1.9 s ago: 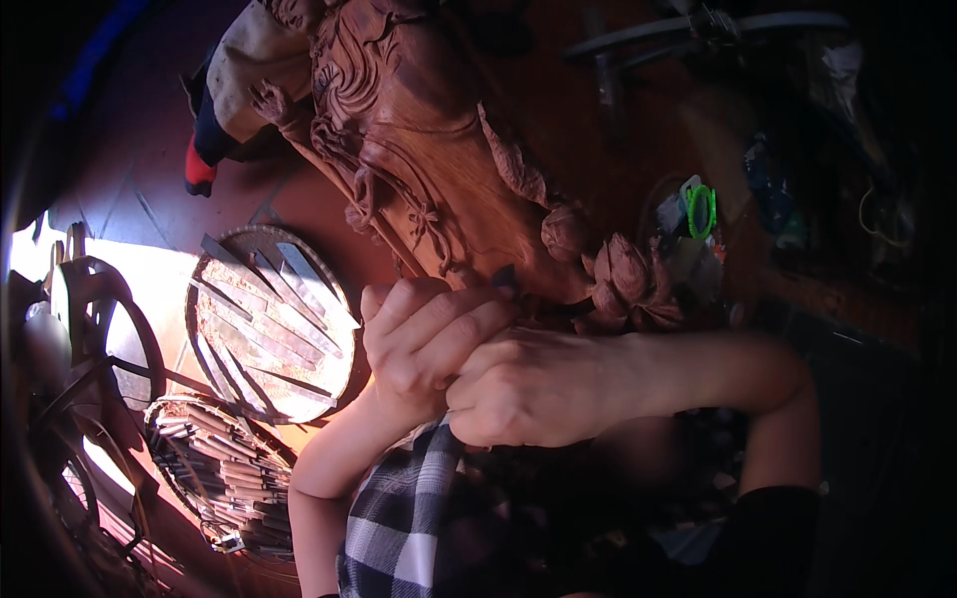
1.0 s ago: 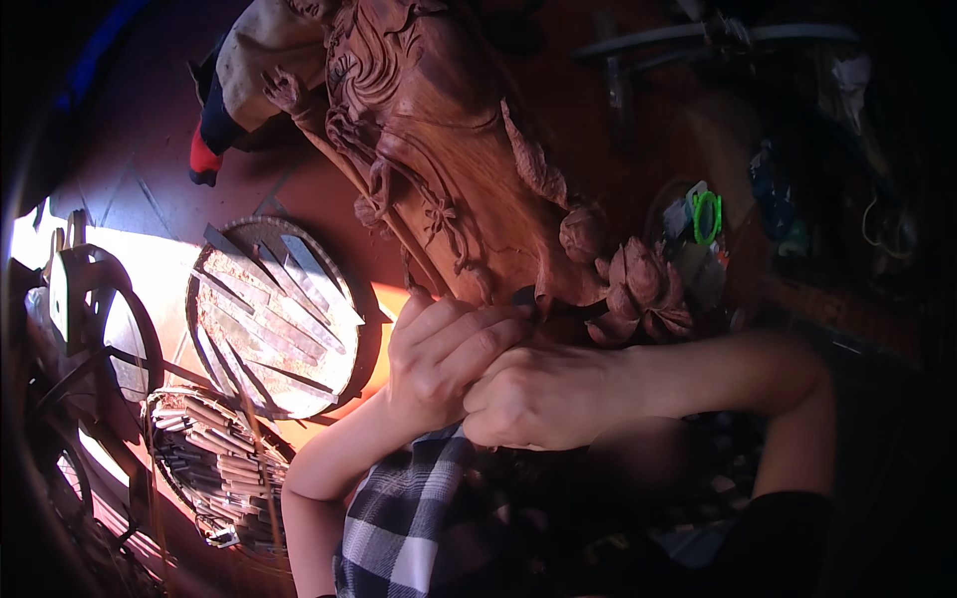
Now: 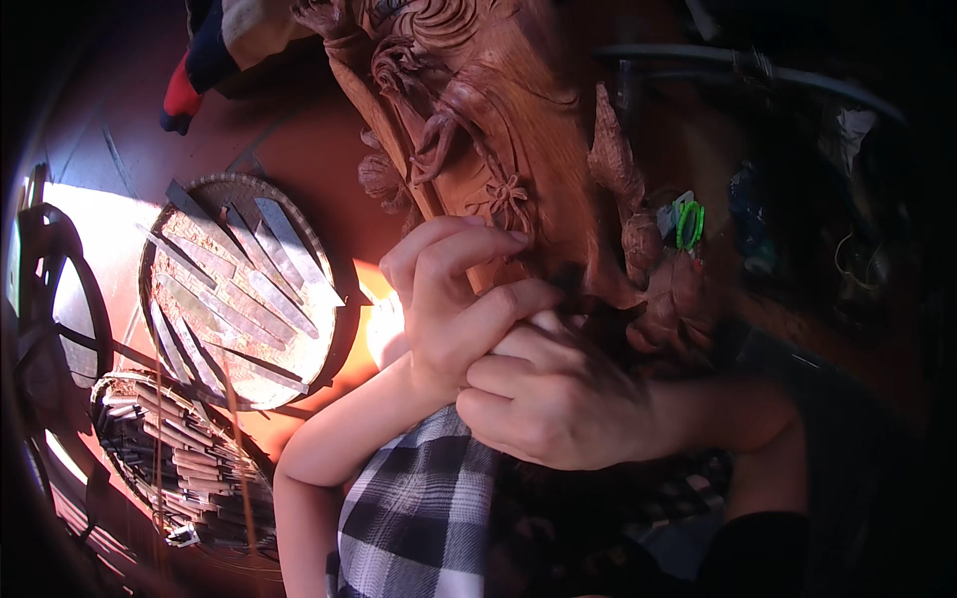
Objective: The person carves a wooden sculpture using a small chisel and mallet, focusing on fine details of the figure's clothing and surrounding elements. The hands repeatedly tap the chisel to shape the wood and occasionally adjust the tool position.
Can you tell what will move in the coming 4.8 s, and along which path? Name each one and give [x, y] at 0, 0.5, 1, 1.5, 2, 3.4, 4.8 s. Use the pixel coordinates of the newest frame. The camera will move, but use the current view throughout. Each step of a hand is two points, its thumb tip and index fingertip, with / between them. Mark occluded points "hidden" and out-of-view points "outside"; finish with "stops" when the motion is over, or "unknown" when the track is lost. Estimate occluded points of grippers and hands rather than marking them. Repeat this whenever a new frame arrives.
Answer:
narrow flat steel scraper blade: [559, 295] [525, 294] [546, 316] [256, 380] hidden hidden hidden
wide round-ended steel scraper blade: hidden hidden hidden hidden hidden [688, 337] [668, 315]
left hand: [540, 312]/[549, 285] [521, 346]/[528, 319] [529, 355]/[555, 332] [251, 372]/[245, 385] [273, 327]/[264, 341] [585, 398]/[611, 272] [581, 396]/[604, 268]
right hand: [484, 422]/[489, 406] [471, 454]/[487, 441] [529, 478]/[504, 477] [635, 315]/[616, 279] [626, 319]/[610, 297] [648, 320]/[668, 297] [625, 286]/[650, 290]

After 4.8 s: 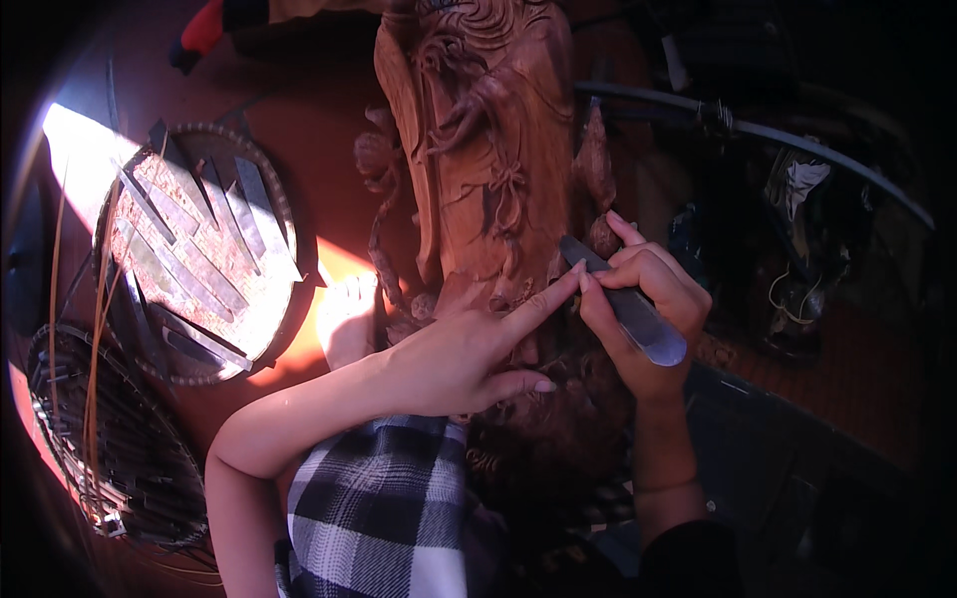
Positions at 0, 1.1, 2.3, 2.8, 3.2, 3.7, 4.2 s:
wide round-ended steel scraper blade: [624, 302] [658, 309] [681, 377] [504, 372] [506, 289] [516, 339] [519, 310]
left hand: [538, 379]/[570, 259] [524, 406]/[576, 302] [471, 368]/[491, 330] [504, 361]/[503, 331] [417, 296]/[421, 302] [501, 353]/[513, 329] [498, 332]/[493, 295]
right hand: [588, 275]/[610, 279] [640, 292]/[659, 288] [645, 397]/[649, 372] [505, 401]/[507, 368] [533, 339]/[477, 253] [402, 466]/[441, 435] [410, 414]/[445, 406]

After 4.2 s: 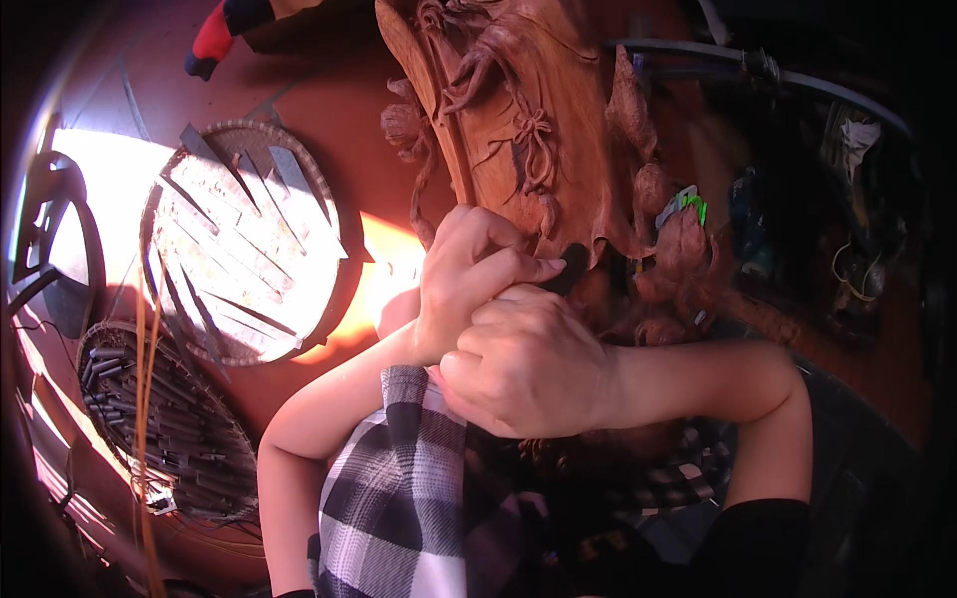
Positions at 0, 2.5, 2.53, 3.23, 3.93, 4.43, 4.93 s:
wide round-ended steel scraper blade: [562, 274] [554, 273] [563, 270] [539, 276] [559, 260] [560, 263] [551, 268]
left hand: [541, 298]/[533, 259] [508, 326]/[507, 274] [508, 329]/[505, 278] [507, 328]/[500, 286] [520, 300]/[511, 273] [520, 284]/[510, 265] [512, 290]/[501, 279]
right hand: [447, 387]/[483, 378] [415, 329]/[436, 323] [415, 329]/[436, 323] [392, 347]/[420, 338] [413, 338]/[437, 327] [411, 347]/[441, 343] [409, 340]/[441, 337]

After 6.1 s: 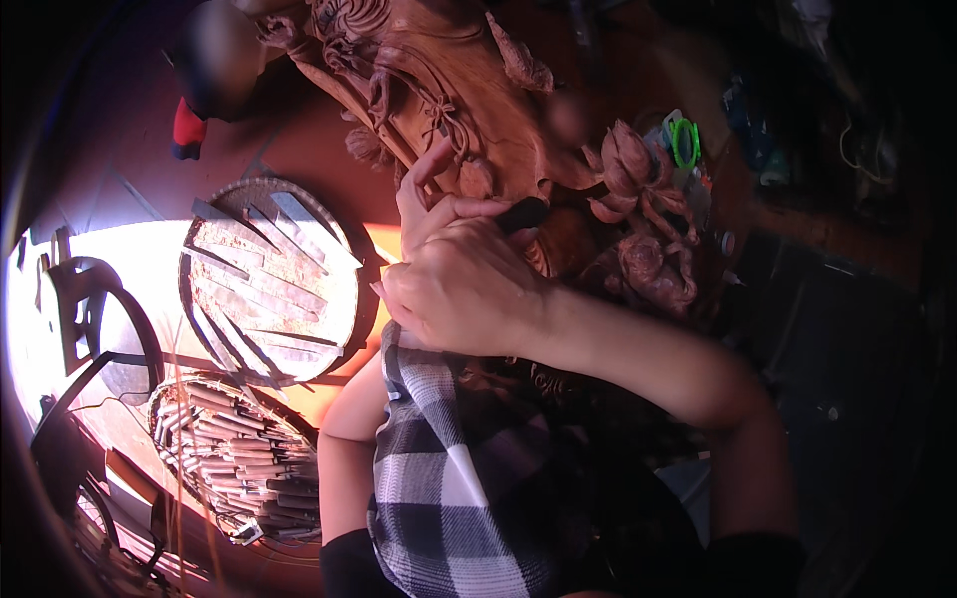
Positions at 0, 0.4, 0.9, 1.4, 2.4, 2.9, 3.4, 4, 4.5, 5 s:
wide round-ended steel scraper blade: [517, 218] [517, 213] [498, 219] [506, 216] [495, 219] [508, 220] [497, 250] [504, 217] [517, 202] [506, 220]
left hand: [518, 228]/[500, 203] [498, 225]/[492, 204] [472, 218]/[465, 200] [456, 197]/[417, 158] [433, 186]/[412, 163] [457, 209]/[440, 179] [499, 268]/[487, 248] [493, 244]/[492, 210] [524, 227]/[519, 204] [501, 243]/[496, 209]
right hand: [389, 296]/[424, 294] [396, 298]/[415, 291] [384, 312]/[395, 305] [380, 287]/[411, 285] [366, 276]/[403, 276] [380, 297]/[414, 295] [422, 382]/[449, 366] [441, 313]/[466, 306] [452, 302]/[476, 295] [442, 321]/[475, 315]

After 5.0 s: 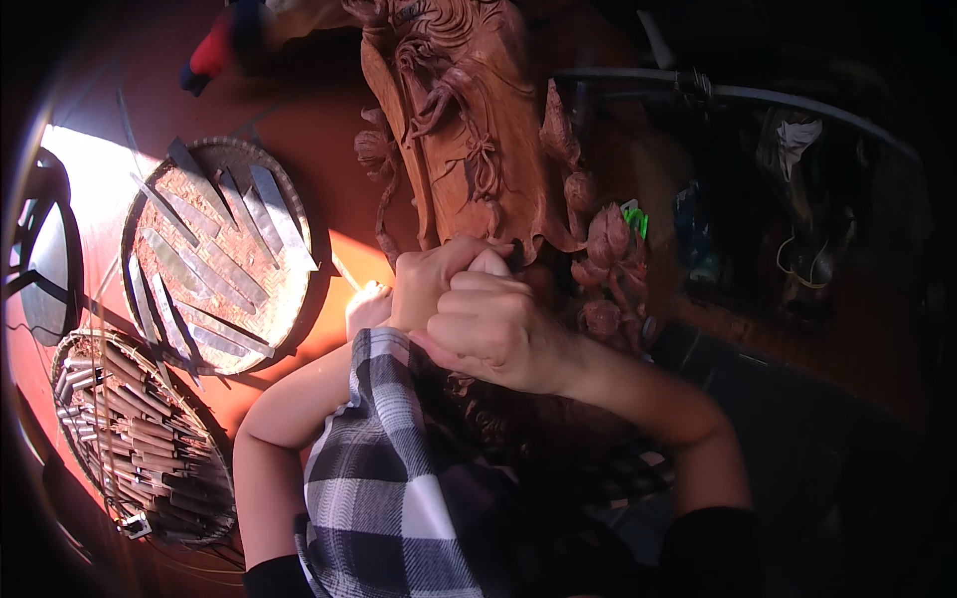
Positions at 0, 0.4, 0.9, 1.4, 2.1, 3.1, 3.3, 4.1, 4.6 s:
left hand: [499, 281]/[501, 250] [508, 271]/[500, 247] [534, 287]/[519, 257] [520, 278]/[515, 255] [501, 268]/[503, 245] [491, 285]/[496, 249] [487, 277]/[496, 251] [412, 270]/[468, 237] [444, 263]/[480, 245]
right hand: [424, 338]/[461, 339] [426, 337]/[467, 338] [446, 347]/[473, 349] [443, 332]/[479, 335] [425, 323]/[460, 325] [413, 333]/[441, 330] [415, 325]/[440, 323] [409, 328]/[423, 319] [405, 323]/[419, 313]

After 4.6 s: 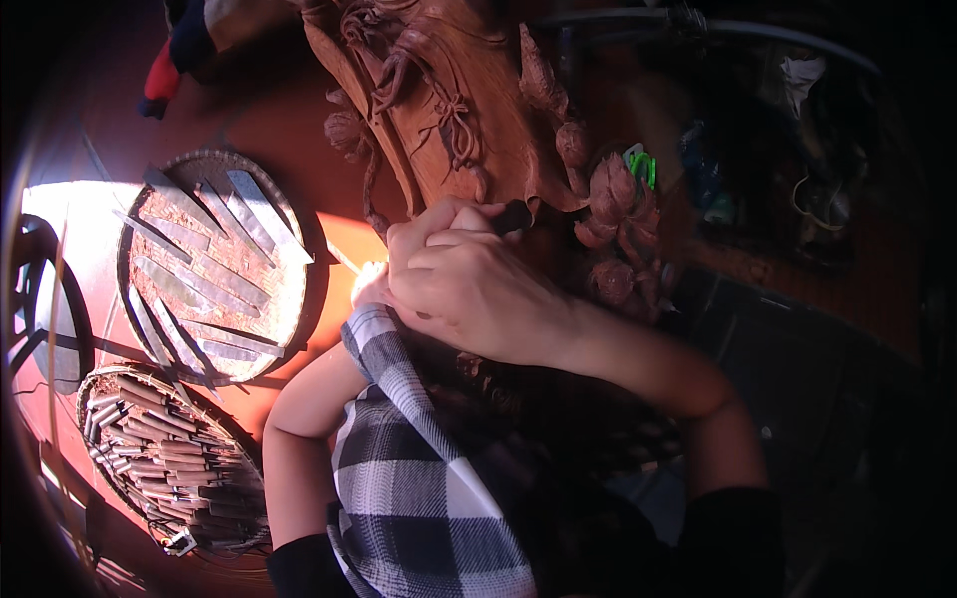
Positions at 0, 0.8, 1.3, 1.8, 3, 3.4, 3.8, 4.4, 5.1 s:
wide round-ended steel scraper blade: [508, 221] [506, 220] [510, 225] [506, 234] [518, 215] [502, 224] [506, 225] [517, 214] [499, 238]
left hand: [431, 249]/[471, 220] [449, 255]/[455, 224] [484, 255]/[491, 242] [506, 259]/[495, 246] [506, 245]/[494, 226] [495, 256]/[484, 240] [499, 246]/[493, 223] [502, 243]/[490, 225] [500, 255]/[483, 244]
right hand: [399, 318]/[411, 306] [397, 320]/[405, 308] [419, 313]/[454, 309] [429, 321]/[473, 324] [427, 329]/[469, 322] [417, 348]/[465, 338] [420, 341]/[470, 334] [430, 325]/[468, 322] [420, 349]/[460, 341]

